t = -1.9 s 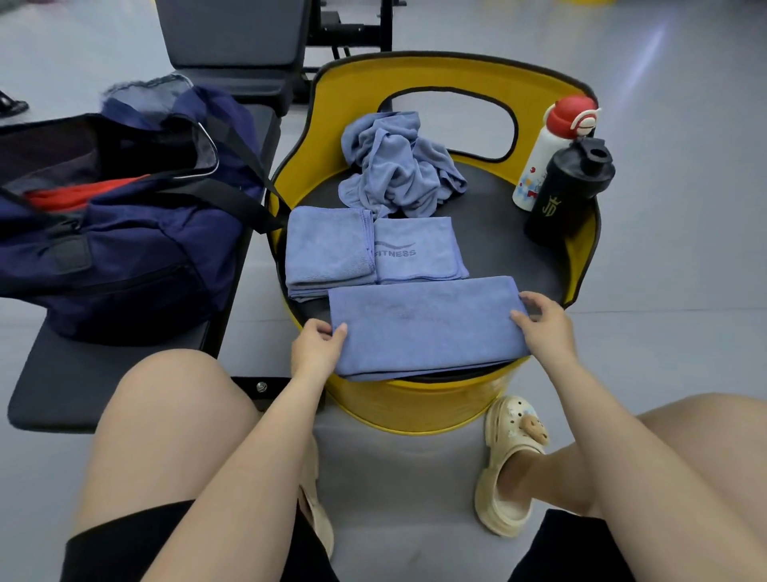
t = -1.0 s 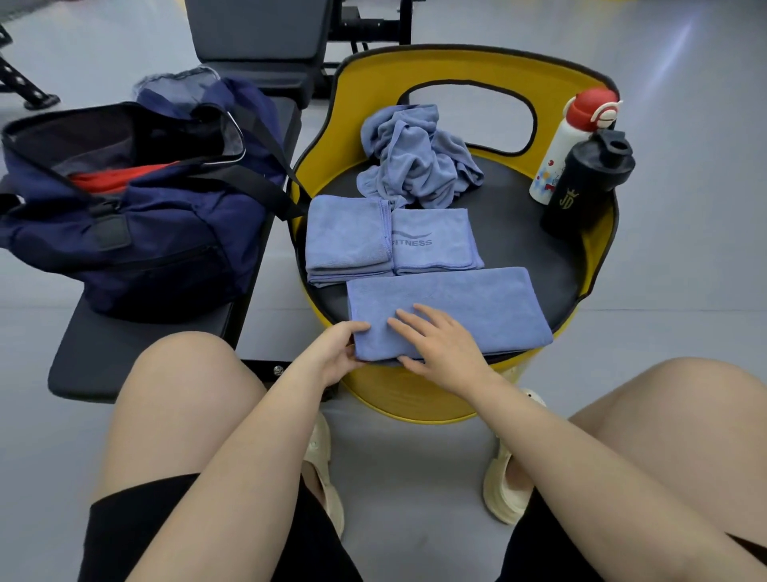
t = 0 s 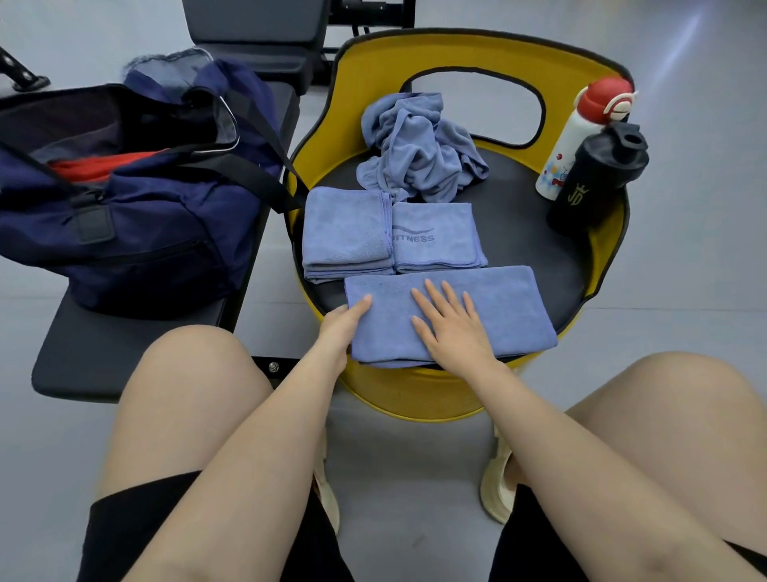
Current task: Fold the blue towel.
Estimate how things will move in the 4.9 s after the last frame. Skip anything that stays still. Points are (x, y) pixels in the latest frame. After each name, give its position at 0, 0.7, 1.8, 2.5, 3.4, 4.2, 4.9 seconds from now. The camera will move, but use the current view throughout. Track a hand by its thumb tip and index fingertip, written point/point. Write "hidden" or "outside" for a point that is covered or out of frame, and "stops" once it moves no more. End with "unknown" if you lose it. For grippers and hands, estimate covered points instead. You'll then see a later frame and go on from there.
blue towel: (448, 314) (444, 316) (443, 304) (456, 301) (467, 306) (462, 312) (463, 318)
left hand: (371, 296)/(371, 303) (361, 300)/(361, 305) (404, 294)/(411, 270) (427, 336)/(450, 291) (478, 335)/(472, 301) (450, 297)/(443, 268) (435, 316)/(421, 308)
right hand: (416, 316)/(416, 284) (497, 299)/(514, 277) (417, 280)/(427, 296) (498, 291)/(493, 307) (519, 302)/(517, 309) (473, 291)/(478, 267) (492, 301)/(497, 312)

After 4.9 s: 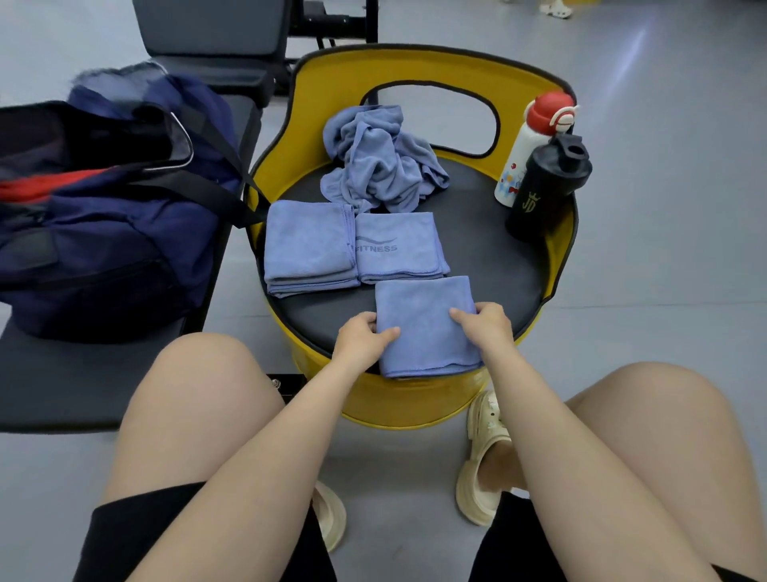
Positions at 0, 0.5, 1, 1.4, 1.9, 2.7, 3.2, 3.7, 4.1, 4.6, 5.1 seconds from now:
blue towel: (427, 325) (409, 253) (394, 207) (394, 190) (394, 190) (394, 190) (394, 190) (394, 190) (394, 190) (394, 190) hidden
blue towel: (382, 160) (382, 160) (382, 160) (382, 160) (382, 160) (375, 166) (379, 142) outside outside outside hidden
left hand: (399, 325)/(386, 317) (379, 255)/(359, 229) (362, 220)/(367, 196) (375, 224)/(372, 200) (383, 232)/(376, 211) (362, 158)/(359, 153) (358, 79)/(359, 81) outside unknown
right hand: (454, 307)/(460, 317) (446, 240)/(449, 246) (427, 202)/(434, 200) (414, 222)/(423, 194) (406, 228)/(415, 207) (375, 146)/(361, 119) (373, 80)/(377, 82) outside outside unknown

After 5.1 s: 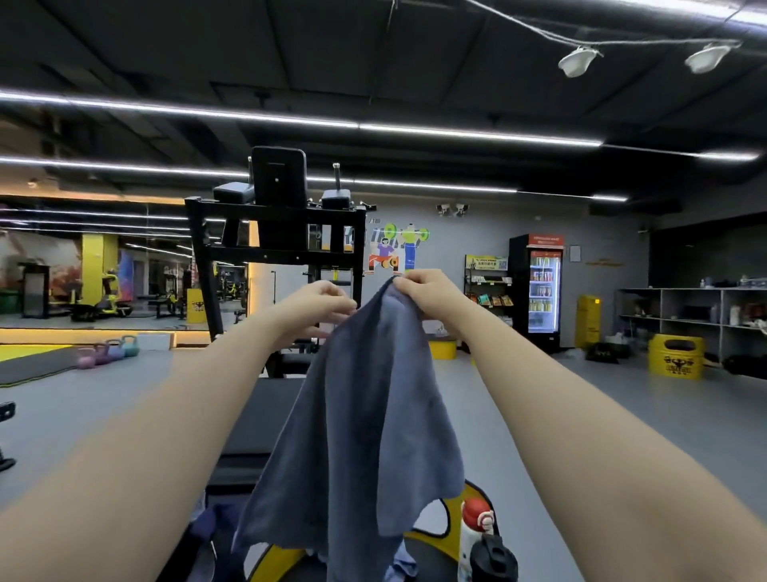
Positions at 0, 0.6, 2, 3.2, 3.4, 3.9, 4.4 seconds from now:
blue towel: (366, 432) (397, 404) (404, 407) (373, 433) (382, 444) (399, 484) (374, 548)
left hand: (360, 305)/(355, 303) (350, 285)/(352, 284) (402, 299)/(395, 287) (295, 281)/(299, 284) (296, 278)/(304, 285) (299, 317)/(307, 326) (300, 400)/(309, 394)
right hand: (394, 279)/(385, 292) (425, 304)/(424, 311) (408, 286)/(402, 290) (471, 315)/(461, 312) (486, 307)/(474, 303) (483, 324)/(478, 322) (448, 415)/(445, 418)

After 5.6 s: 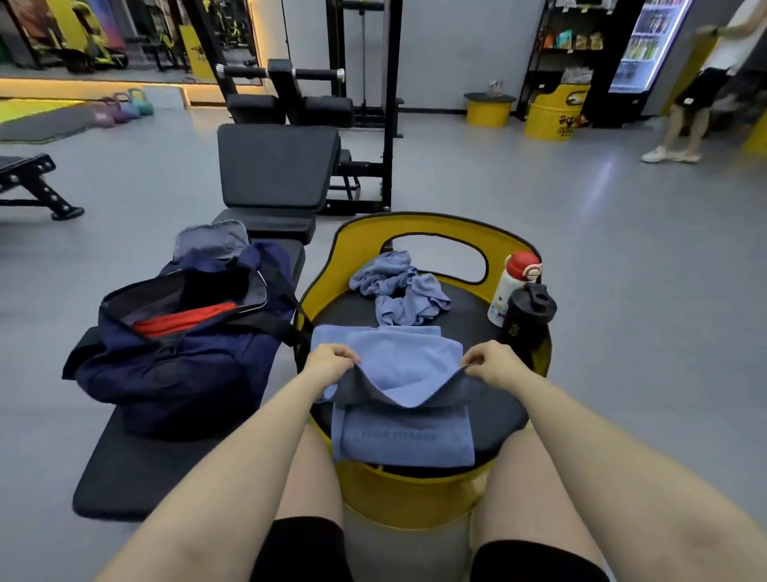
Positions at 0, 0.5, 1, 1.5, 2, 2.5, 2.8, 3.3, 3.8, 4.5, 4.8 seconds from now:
blue towel: (401, 394) (401, 403) (398, 403) (403, 402) (404, 396) (398, 395) (398, 392) (397, 394) (398, 394) (399, 363) (400, 362)
left hand: (344, 363)/(359, 366) (342, 366)/(348, 372) (333, 351)/(340, 351) (356, 345)/(362, 355) (341, 342)/(352, 351) (332, 360)/(332, 361) (324, 337)/(321, 332) (324, 334)/(328, 333) (330, 337)/(329, 333) (337, 316)/(320, 295) (340, 334)/(316, 296)
right hand: (468, 370)/(463, 371) (467, 385)/(461, 388) (461, 359)/(463, 356) (456, 352)/(456, 353) (472, 336)/(469, 333) (470, 326)/(471, 322) (474, 326)/(476, 322) (468, 330)/(470, 324) (461, 325)/(461, 322) (468, 315)/(473, 298) (463, 329)/(473, 297)

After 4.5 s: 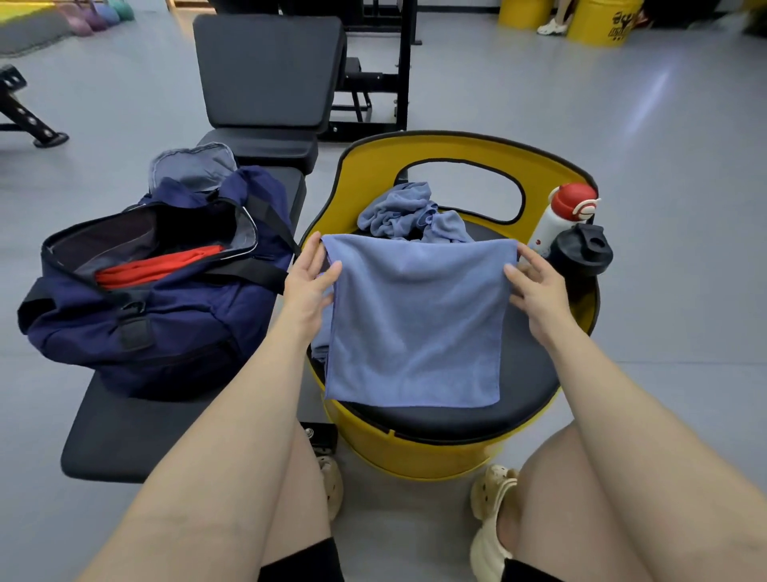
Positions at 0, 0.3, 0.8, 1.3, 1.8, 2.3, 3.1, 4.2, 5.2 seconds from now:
blue towel: (416, 322) (417, 322) (425, 358) (412, 350) (407, 352) (409, 338) (410, 351) (416, 381) (425, 368)
left hand: (340, 265)/(318, 238) (344, 288)/(313, 239) (332, 321)/(318, 267) (330, 310)/(320, 266) (331, 290)/(319, 267) (334, 269)/(332, 262) (321, 292)/(329, 289) (344, 370)/(323, 377) (339, 338)/(331, 328)
right hand: (505, 265)/(512, 243) (497, 283)/(513, 242) (499, 306)/(511, 266) (482, 311)/(494, 271) (464, 293)/(466, 291) (487, 269)/(487, 266) (510, 295)/(503, 294) (487, 357)/(505, 373) (525, 343)/(525, 347)

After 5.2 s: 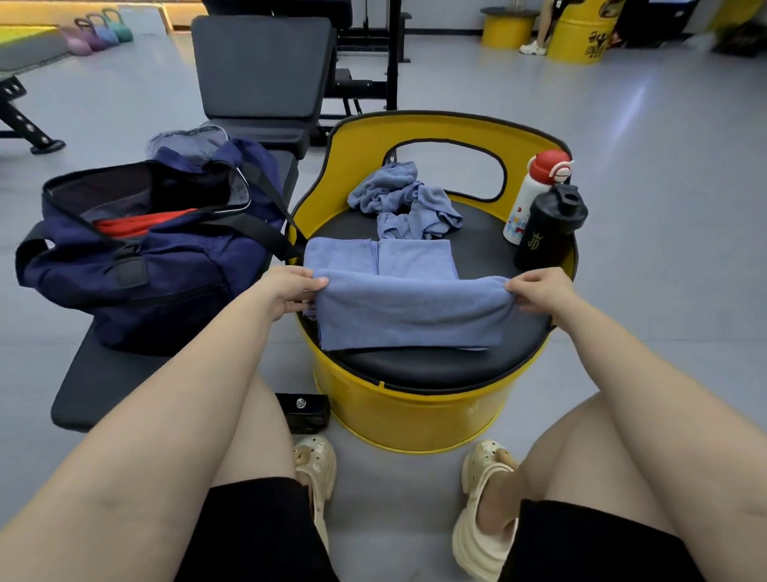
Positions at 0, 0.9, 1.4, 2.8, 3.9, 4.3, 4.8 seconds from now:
blue towel: (412, 312) (442, 323) (454, 345) (444, 314) (436, 339) stops
left hand: (329, 283)/(322, 278) (352, 278)/(351, 277) (364, 293)/(364, 298) (373, 309)/(361, 271) (360, 338)/(359, 341) (365, 356)/(355, 346) (366, 332)/(361, 328)
right hand: (507, 287)/(507, 289) (543, 296)/(544, 296) (554, 315)/(555, 315) (516, 304)/(521, 285) (515, 320)/(518, 325) (511, 335)/(520, 333) (505, 321)/(511, 320)

